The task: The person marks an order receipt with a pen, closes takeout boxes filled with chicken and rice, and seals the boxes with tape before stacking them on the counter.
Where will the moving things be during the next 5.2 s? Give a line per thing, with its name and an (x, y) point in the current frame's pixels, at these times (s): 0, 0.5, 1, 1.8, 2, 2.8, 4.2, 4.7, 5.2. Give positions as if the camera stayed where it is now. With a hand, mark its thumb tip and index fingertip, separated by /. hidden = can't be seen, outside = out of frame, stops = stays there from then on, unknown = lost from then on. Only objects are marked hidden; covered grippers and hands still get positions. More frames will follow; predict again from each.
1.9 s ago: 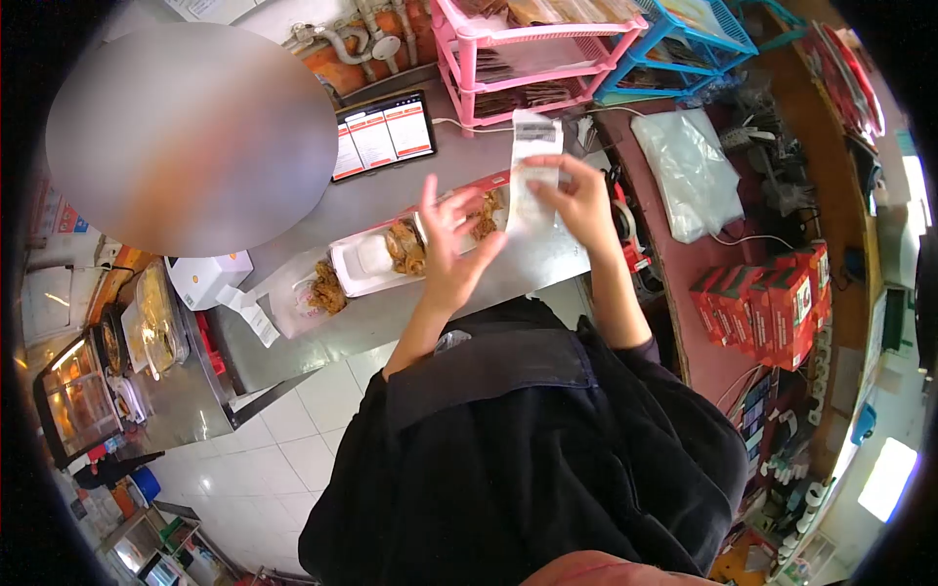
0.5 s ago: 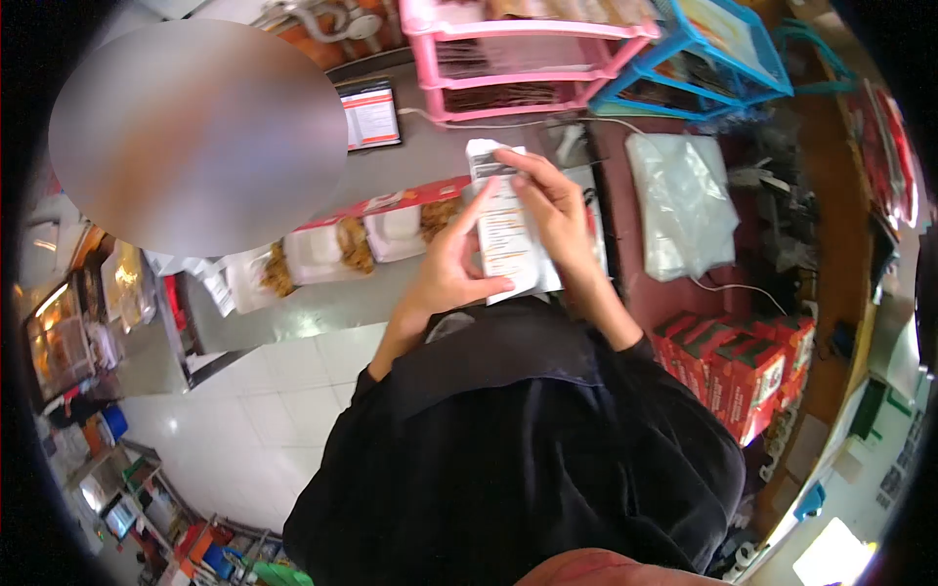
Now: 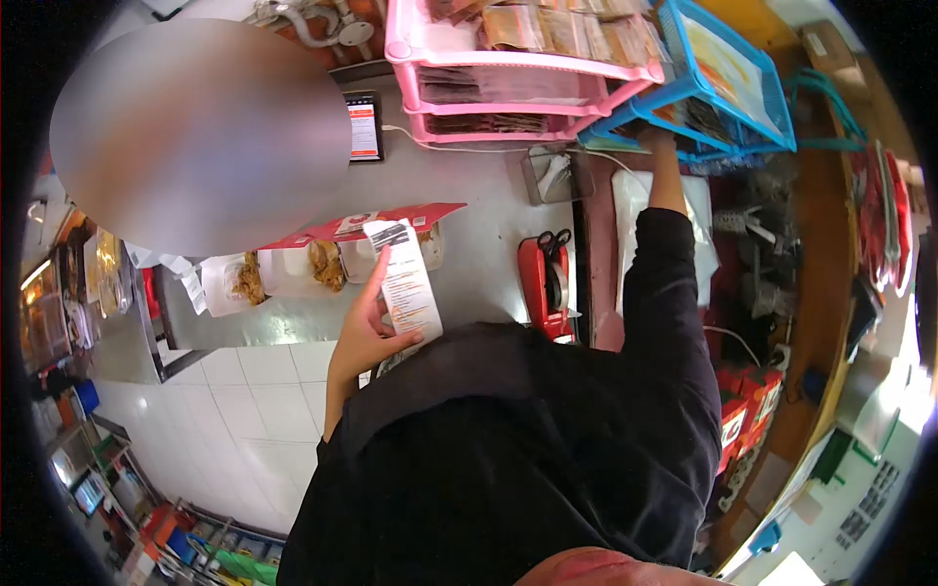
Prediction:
white order receipt: (406, 281) (352, 284) (264, 365) (241, 367) (241, 332) (263, 314) (149, 350) (233, 299) (282, 322)
black pen: hidden hidden hidden hidden hidden hidden hidden (566, 259) (484, 312)
brown sauce packet: hidden hidden (474, 255) (359, 255) stops
left hand: (422, 337)/(386, 248) (370, 358)/(312, 277) (287, 400)/(229, 359) (257, 402)/(205, 358) (256, 400)/(192, 336) (307, 401)/(197, 321) (172, 406)/(120, 345) (215, 376)/(173, 307) (266, 412)/(232, 362)
right hand: (641, 136)/(641, 128) (640, 121)/(647, 114) (463, 254)/(467, 239) (294, 311)/(277, 280) (530, 208)/(531, 193) (635, 119)/(634, 112) (256, 313)/(242, 290) (557, 246)/(564, 246) (515, 308)/(530, 279)

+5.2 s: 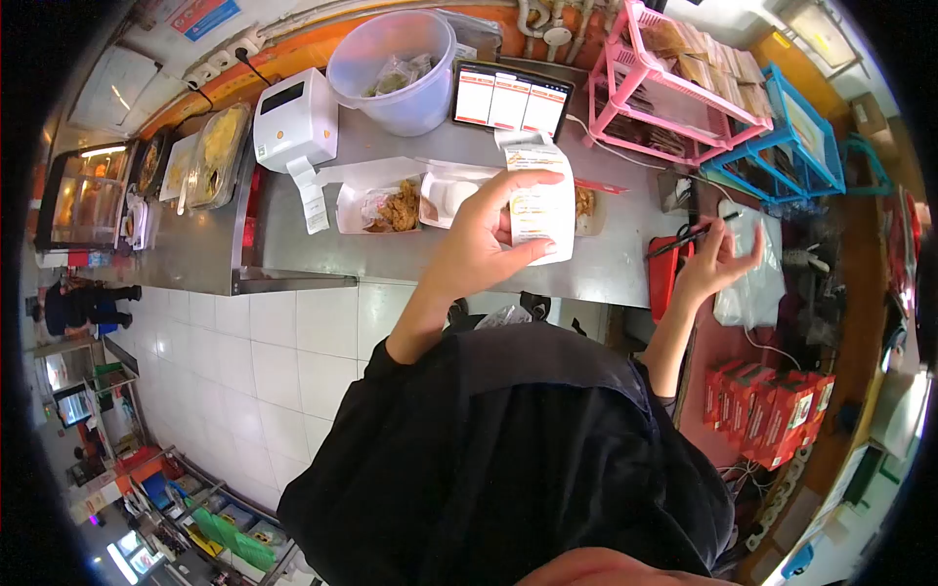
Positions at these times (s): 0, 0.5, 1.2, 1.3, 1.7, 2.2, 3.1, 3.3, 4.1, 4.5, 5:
white order receipt: (539, 199) (567, 210) (564, 213) (561, 211) (571, 208) (580, 127) (556, 162) stops
black pen: (692, 236) (645, 294) (629, 325) (628, 316) (655, 302) hidden hidden hidden hidden hidden hidden
red takeout box of chicken and rice: (586, 207) (586, 207) (586, 207) (586, 207) (586, 207) (586, 207) (591, 255) stops
open takeout box of chicken and rice: (454, 198) (454, 198) (454, 198) (454, 198) (454, 198) (454, 198) (455, 169) stops
left hand: (549, 248)/(557, 179) (573, 281)/(591, 202) (562, 280)/(580, 205) (562, 278)/(579, 202) (579, 281)/(601, 201) (555, 147)/(570, 120) (497, 178)/(483, 152) (543, 262)/(511, 239) (540, 249)/(541, 225) (543, 242)/(537, 223) (545, 246)/(542, 232)
right hand: (719, 229)/(724, 216) (583, 254)/(583, 239) (566, 273)/(567, 264) (568, 273)/(569, 265) (592, 260)/(598, 254) (705, 277)/(709, 282) (622, 270)/(628, 255) (613, 277)/(620, 263) (610, 254)/(615, 230) (616, 245)/(614, 224) (615, 247)/(613, 233)

